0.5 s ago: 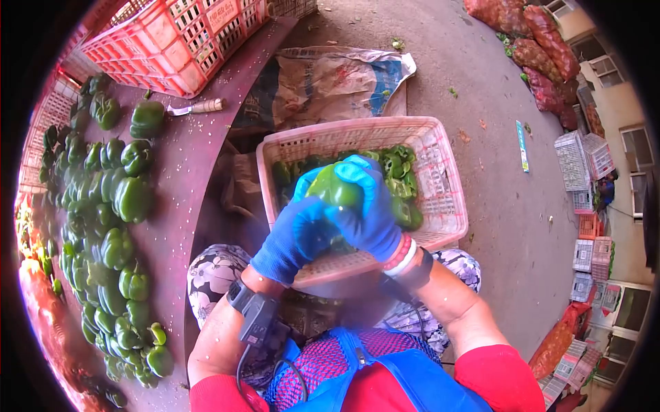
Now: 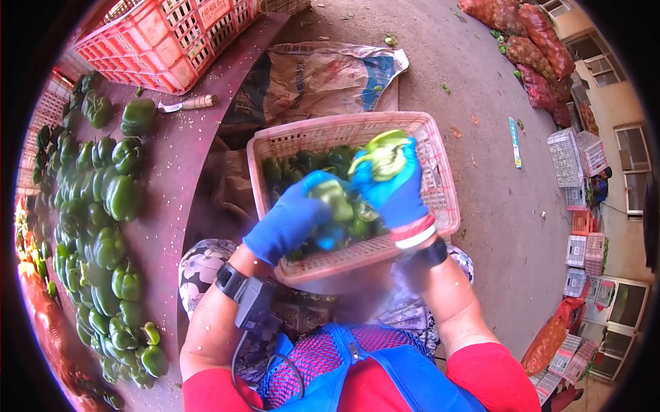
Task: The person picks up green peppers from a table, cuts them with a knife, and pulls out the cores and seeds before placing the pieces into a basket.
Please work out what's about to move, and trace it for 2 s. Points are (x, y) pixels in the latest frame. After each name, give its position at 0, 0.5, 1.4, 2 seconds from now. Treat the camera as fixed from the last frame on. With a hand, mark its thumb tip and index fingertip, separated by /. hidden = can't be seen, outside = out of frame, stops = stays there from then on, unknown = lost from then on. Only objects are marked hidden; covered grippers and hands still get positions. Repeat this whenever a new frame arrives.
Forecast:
green bell pepper: (383, 158) (339, 180) hidden hidden
pale pepper core with seeds: (330, 197) (310, 204) (261, 221) hidden
left hand: (330, 213)/(344, 185) (342, 183)/(337, 181) (255, 202)/(273, 198) (160, 355)/(141, 353)
right hand: (412, 136)/(379, 140) (347, 180)/(344, 159) (338, 204)/(346, 176) (322, 243)/(320, 217)

